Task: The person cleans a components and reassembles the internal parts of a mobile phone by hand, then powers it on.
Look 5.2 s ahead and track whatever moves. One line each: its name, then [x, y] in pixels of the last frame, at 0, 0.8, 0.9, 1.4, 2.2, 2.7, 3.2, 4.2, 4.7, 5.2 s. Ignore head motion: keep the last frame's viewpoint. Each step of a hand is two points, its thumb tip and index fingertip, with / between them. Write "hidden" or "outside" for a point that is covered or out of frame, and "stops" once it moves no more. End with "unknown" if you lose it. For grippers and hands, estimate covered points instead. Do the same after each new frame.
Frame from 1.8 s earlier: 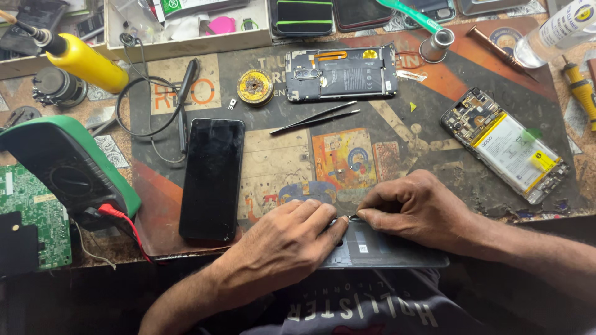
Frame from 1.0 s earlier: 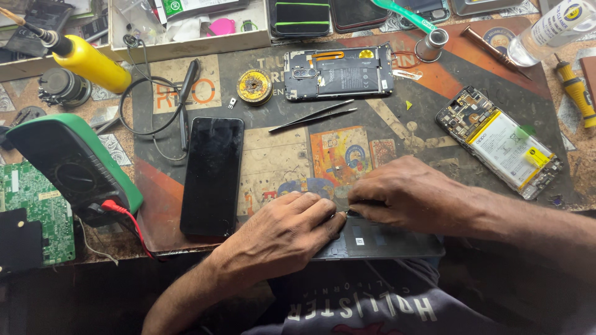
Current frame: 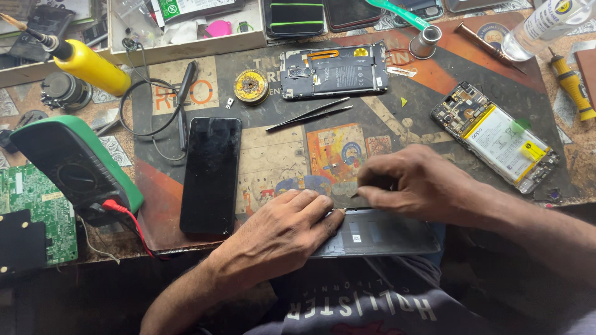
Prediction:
dark phone back cover: [371, 233] [373, 232] [372, 232] [372, 233] [371, 233] [371, 233] [370, 232] [359, 201] [352, 215] [336, 221]
small thin dark strip: [356, 195] [350, 209] [349, 209] [350, 207] [354, 198] [351, 208] [350, 208] [384, 139] [376, 150] [337, 185]
left hand: [322, 234]/[336, 212] [324, 232]/[336, 211] [323, 232]/[337, 211] [326, 231]/[339, 209] [320, 230]/[336, 214] [321, 231]/[335, 215] [321, 229]/[335, 214] [305, 220]/[320, 186] [327, 228]/[324, 186] [329, 208]/[326, 186]
right hand: [366, 194]/[360, 185] [358, 211]/[360, 203] [358, 209]/[359, 203] [358, 204]/[358, 200] [361, 196]/[365, 198] [359, 206]/[355, 203] [360, 207]/[360, 207] [401, 141]/[392, 136] [391, 153]/[382, 147] [353, 186]/[343, 180]

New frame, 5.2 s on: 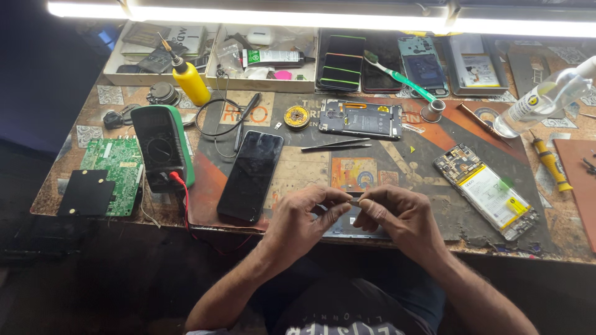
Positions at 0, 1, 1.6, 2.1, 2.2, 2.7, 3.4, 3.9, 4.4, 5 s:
small thin dark strip: [355, 201] [361, 187] [354, 186] [376, 202] [377, 204] [371, 209] [354, 213] [352, 215] [353, 216] [356, 211]
left hand: [347, 212]/[347, 197] [314, 178]/[313, 172] [305, 183]/[311, 178] [335, 210]/[334, 203] [345, 212]/[342, 205] [340, 208]/[341, 196] [332, 233]/[341, 216] stops
right hand: [366, 206]/[359, 203] [372, 191]/[368, 182] [365, 191]/[362, 182] [385, 211]/[383, 202] [387, 212]/[386, 202] [381, 217]/[381, 206] [365, 225]/[360, 212] [360, 228]/[358, 212] [361, 227]/[358, 214] [367, 230]/[356, 215]

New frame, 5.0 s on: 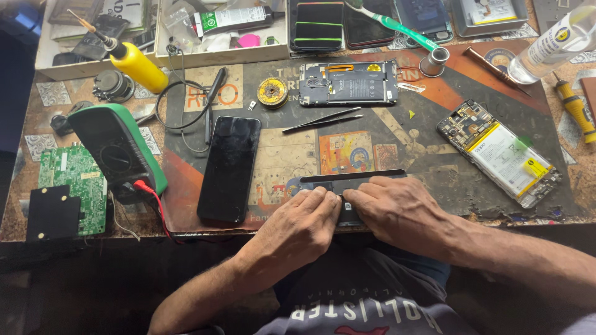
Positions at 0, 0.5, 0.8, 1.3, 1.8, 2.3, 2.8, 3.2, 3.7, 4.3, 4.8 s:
small thin dark strip: [349, 191] [351, 187] [353, 185] [353, 193] [362, 202] [358, 202] [356, 190] [341, 194] [342, 197] [354, 176] [351, 181]
left hand: [325, 220]/[333, 197] [325, 221]/[331, 199] [327, 221]/[333, 201] [326, 217]/[333, 200] [353, 214]/[352, 201] [345, 207]/[342, 198] [294, 153]/[281, 135] [335, 232]/[323, 198] [336, 232]/[323, 196] [338, 235]/[324, 188] [338, 232]/[323, 199]
right hand: [363, 209]/[349, 195] [367, 211]/[365, 205] [368, 200]/[367, 190] [362, 204]/[361, 190] [372, 212]/[371, 201] [370, 214]/[366, 200] [366, 198]/[365, 185] [350, 195]/[348, 186] [354, 198]/[349, 187] [361, 180]/[359, 174] [357, 181]/[357, 174]

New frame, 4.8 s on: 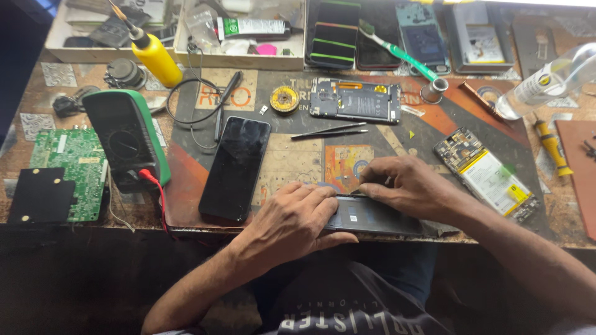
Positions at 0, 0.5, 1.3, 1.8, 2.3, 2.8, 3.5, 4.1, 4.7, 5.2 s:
dark phone back cover: [365, 214] [370, 216] [369, 217] [370, 216] [368, 218] [369, 219] [368, 220] [368, 223] [363, 226] [359, 226]
left hand: [343, 237]/[331, 204] [333, 228]/[338, 201] [334, 233]/[340, 194] [340, 243]/[332, 201] [341, 248]/[333, 198] [348, 259]/[324, 217] [346, 265]/[322, 213] [328, 219]/[329, 205] [322, 227]/[329, 202] [317, 225]/[324, 202]
right hand: [362, 190]/[361, 184] [362, 197]/[359, 188] [361, 198]/[357, 190] [359, 196]/[355, 190] [360, 196]/[354, 189] [361, 195]/[354, 189] [364, 197]/[361, 194] [392, 186]/[389, 168] [356, 202]/[348, 195] [355, 202]/[346, 194]

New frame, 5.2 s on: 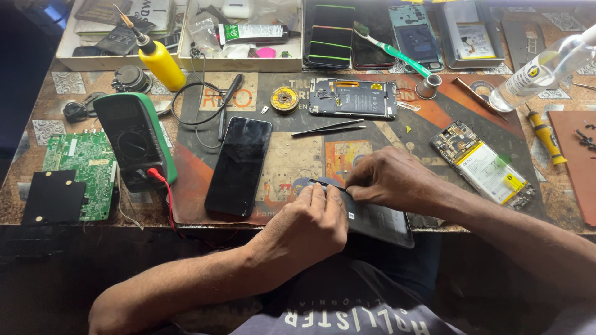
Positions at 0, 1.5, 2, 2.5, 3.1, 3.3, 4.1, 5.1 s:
left hand: [318, 215]/[324, 191] [317, 216]/[323, 191] [321, 218]/[327, 193] [331, 192]/[324, 158] [340, 187]/[329, 187] [341, 187]/[329, 187] [343, 186]/[326, 190] [338, 186]/[324, 192]

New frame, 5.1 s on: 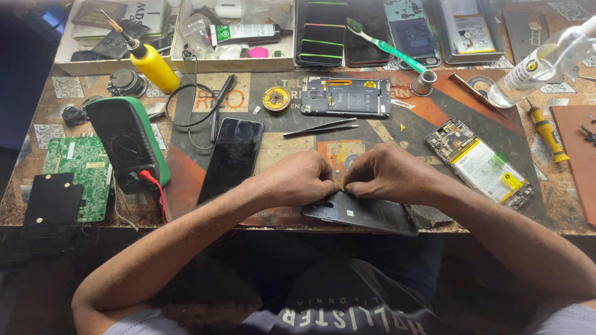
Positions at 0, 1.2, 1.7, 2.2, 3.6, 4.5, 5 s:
small thin dark strip: hidden hidden hidden [385, 161] [393, 206] [358, 178] [349, 198]
left hand: [332, 187]/[319, 193] [327, 187]/[329, 188] [326, 188]/[327, 190] [331, 187]/[328, 183] [308, 182]/[302, 177] [318, 230]/[336, 204] [317, 223]/[335, 202]
right hand: [352, 190]/[345, 187] [347, 191]/[342, 187] [349, 188]/[345, 187] [396, 166]/[399, 146] [397, 235]/[394, 218] [372, 186]/[370, 174] [360, 197]/[355, 194]

